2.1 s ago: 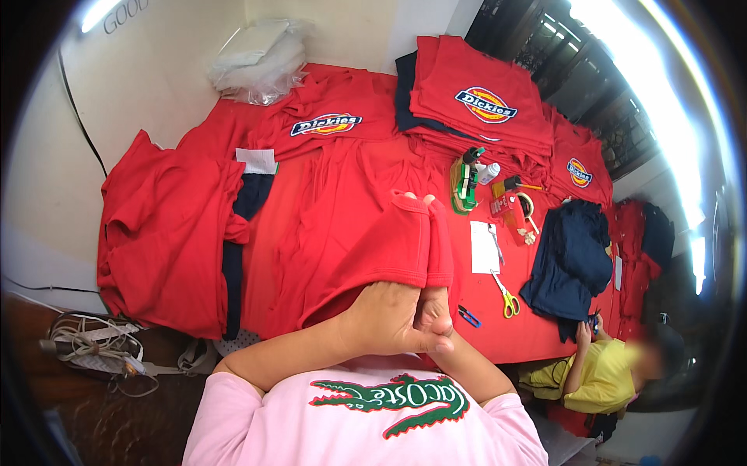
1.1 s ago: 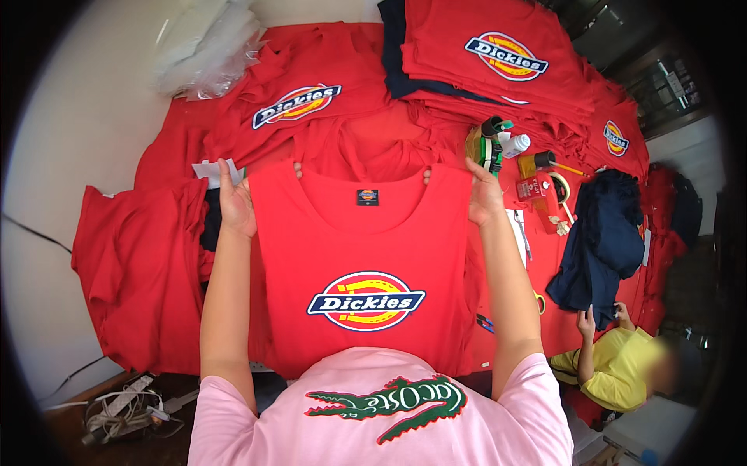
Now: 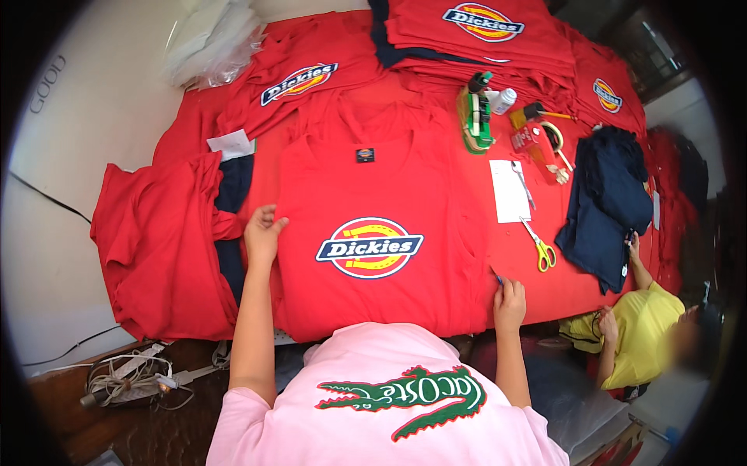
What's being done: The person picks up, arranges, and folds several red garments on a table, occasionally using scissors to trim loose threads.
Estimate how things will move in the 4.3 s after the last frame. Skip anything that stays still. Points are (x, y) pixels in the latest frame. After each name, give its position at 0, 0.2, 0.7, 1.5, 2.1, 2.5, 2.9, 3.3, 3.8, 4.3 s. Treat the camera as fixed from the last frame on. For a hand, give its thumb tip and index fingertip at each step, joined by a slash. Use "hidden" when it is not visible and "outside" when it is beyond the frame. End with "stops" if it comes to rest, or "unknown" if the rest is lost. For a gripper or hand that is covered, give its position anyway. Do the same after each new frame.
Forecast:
blue thread snips: (498, 278) (508, 278) (493, 229) (444, 183) (456, 176) (467, 184) (417, 176) (458, 172) (502, 224) (499, 225)
left hand: (287, 219)/(277, 206) (330, 183)/(318, 167) (428, 147)/(426, 140) (423, 192)/(421, 175) (436, 188)/(424, 179) (378, 197)/(380, 189) (369, 182)/(367, 165) (312, 111)/(310, 111) (288, 210)/(283, 206) (295, 280)/(288, 265)
right hand: (501, 288)/(504, 280) (509, 287)/(507, 280) (481, 234)/(483, 230) (437, 190)/(441, 186) (449, 181)/(451, 181) (460, 189)/(460, 183) (409, 182)/(410, 174) (452, 174)/(451, 169) (497, 226)/(503, 217) (480, 255)/(492, 257)

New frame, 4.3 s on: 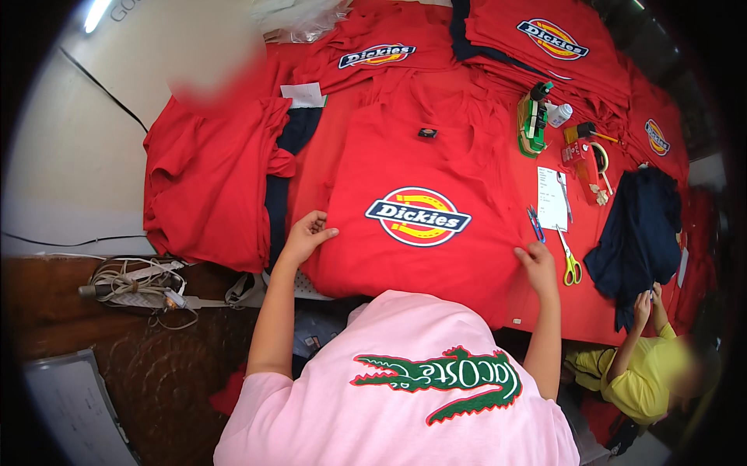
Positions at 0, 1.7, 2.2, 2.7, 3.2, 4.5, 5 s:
red Dickies tank top: (418, 212) (396, 264) (382, 166) (411, 227) (467, 69) (423, 222) (423, 222)
left hand: (336, 231)/(332, 217) (234, 247)/(244, 237) (151, 151)/(159, 141) (88, 85)/(96, 66) (229, 9)/outside (399, 174)/(389, 142) (419, 156)/(422, 144)
right hand: (515, 251)/(525, 257) (542, 331)/(545, 326) (675, 299)/(681, 277) unknown

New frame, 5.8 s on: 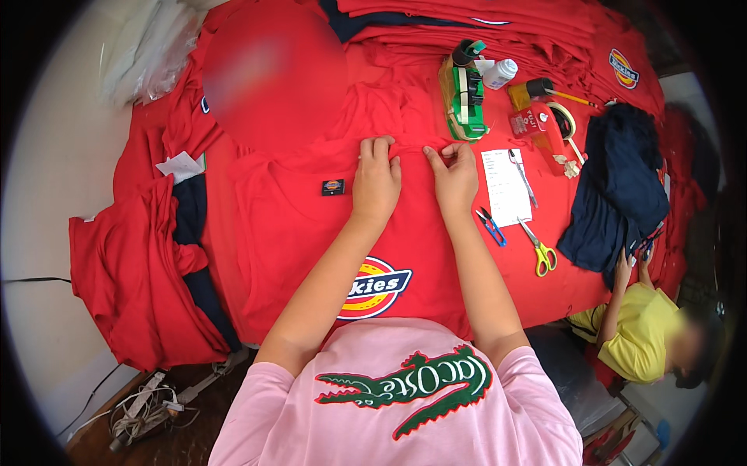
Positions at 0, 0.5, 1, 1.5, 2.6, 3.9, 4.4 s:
red Dickies tank top: (350, 250) (345, 251) (345, 251) (345, 251) (344, 265) (54, 241) (182, 77)
left hand: (396, 158)/(390, 144) (437, 197)/(433, 155) (319, 287)/(293, 258) (293, 220)/(273, 192) (263, 312)/(242, 301) (36, 253)/(40, 232) (166, 168)/(161, 168)
right hand: (432, 152)/(447, 154) (418, 260)/(432, 225) (431, 300)/(441, 267) (401, 225)/(411, 192) (465, 305)/(470, 286) outside (350, 36)/(359, 28)

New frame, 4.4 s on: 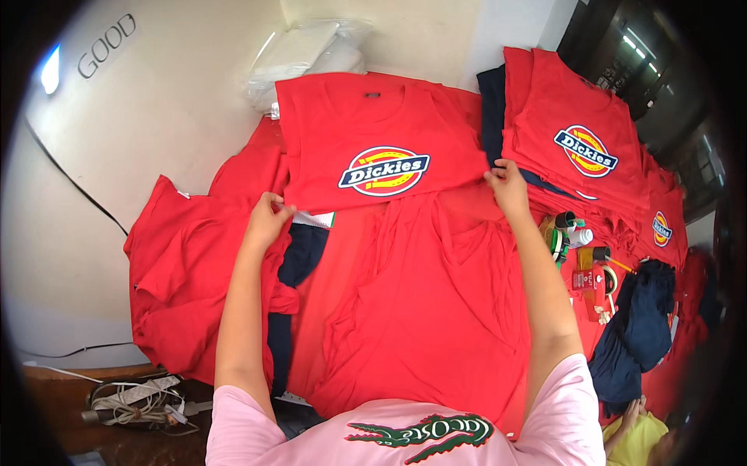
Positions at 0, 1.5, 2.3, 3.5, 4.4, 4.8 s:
red Dickies tank top: (381, 146) (393, 206) stops
inside-out red shirt with white tag: (420, 309) (422, 320) (423, 324) (424, 336) (429, 313) (430, 315)
left hand: (287, 202)/(280, 199) (342, 327)/(333, 325) (332, 308)/(333, 292) (338, 371)/(348, 349) (298, 291)/(303, 281) (307, 306)/(310, 293)
right hand: (488, 173)/(495, 168) (496, 389)/(496, 395) (528, 363)/(538, 352) (551, 384)/(570, 372) (523, 364)/(516, 359) (502, 383)/(500, 377)

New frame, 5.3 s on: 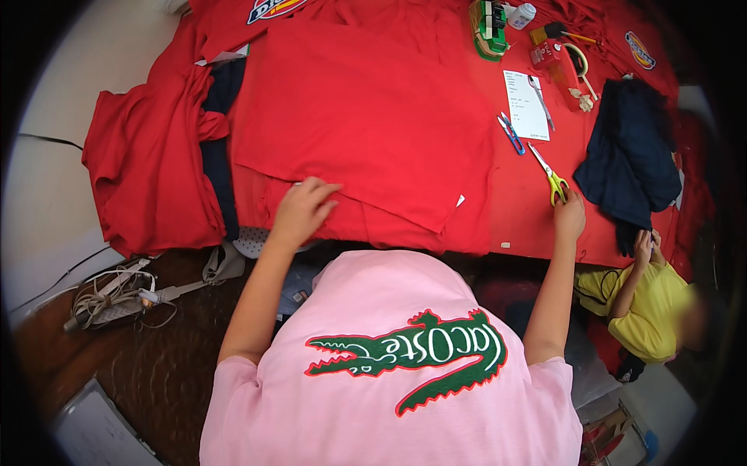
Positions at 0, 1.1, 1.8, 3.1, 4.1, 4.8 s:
yellow-handled scissors: (553, 179) (499, 189) (468, 225) (460, 207) (440, 204) (441, 210)
inside-out red shirt with white tag: (368, 134) (361, 119) (360, 117) (356, 107) (353, 102) (349, 104)
left hand: (331, 202)/(332, 190) (341, 138)/(343, 131) (383, 177)/(378, 146) (418, 194)/(382, 138) (393, 188)/(349, 137) (387, 185)/(353, 144)
right hand: (561, 196)/(566, 188) (479, 209)/(473, 197) (446, 252)/(447, 243) (459, 233)/(475, 206) (447, 229)/(458, 208) (445, 234)/(457, 216)

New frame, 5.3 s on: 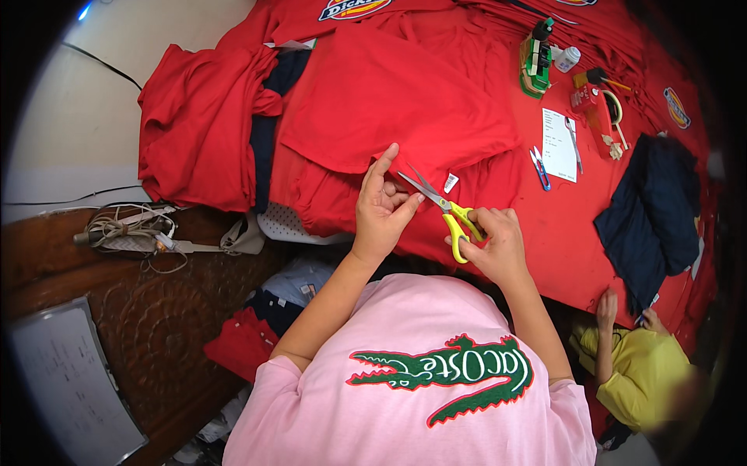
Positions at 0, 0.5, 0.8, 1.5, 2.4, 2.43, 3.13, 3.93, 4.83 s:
yellow-handled scissors: (448, 209) (445, 209) (443, 204) (433, 200) (417, 188) (417, 188) (402, 183) (393, 178) (375, 166)
inside-out red shirt with white tag: (394, 111) (391, 108) (393, 111) (378, 114) (376, 112) (375, 112) (373, 110) (362, 106) (356, 105)
left hand: (416, 197)/(391, 145) (414, 191)/(386, 145) (417, 197)/(389, 147) (397, 189)/(367, 152) (387, 185)/(358, 147) (387, 185)/(357, 146) (363, 174)/(335, 142) (349, 160)/(327, 131) (346, 163)/(314, 127)
right hand: (455, 240)/(471, 226) (452, 242)/(465, 227) (451, 234)/(463, 221) (447, 230)/(454, 219) (432, 217)/(440, 208) (431, 218)/(440, 208) (413, 213)/(421, 202) (399, 209)/(410, 198) (389, 192)/(396, 180)

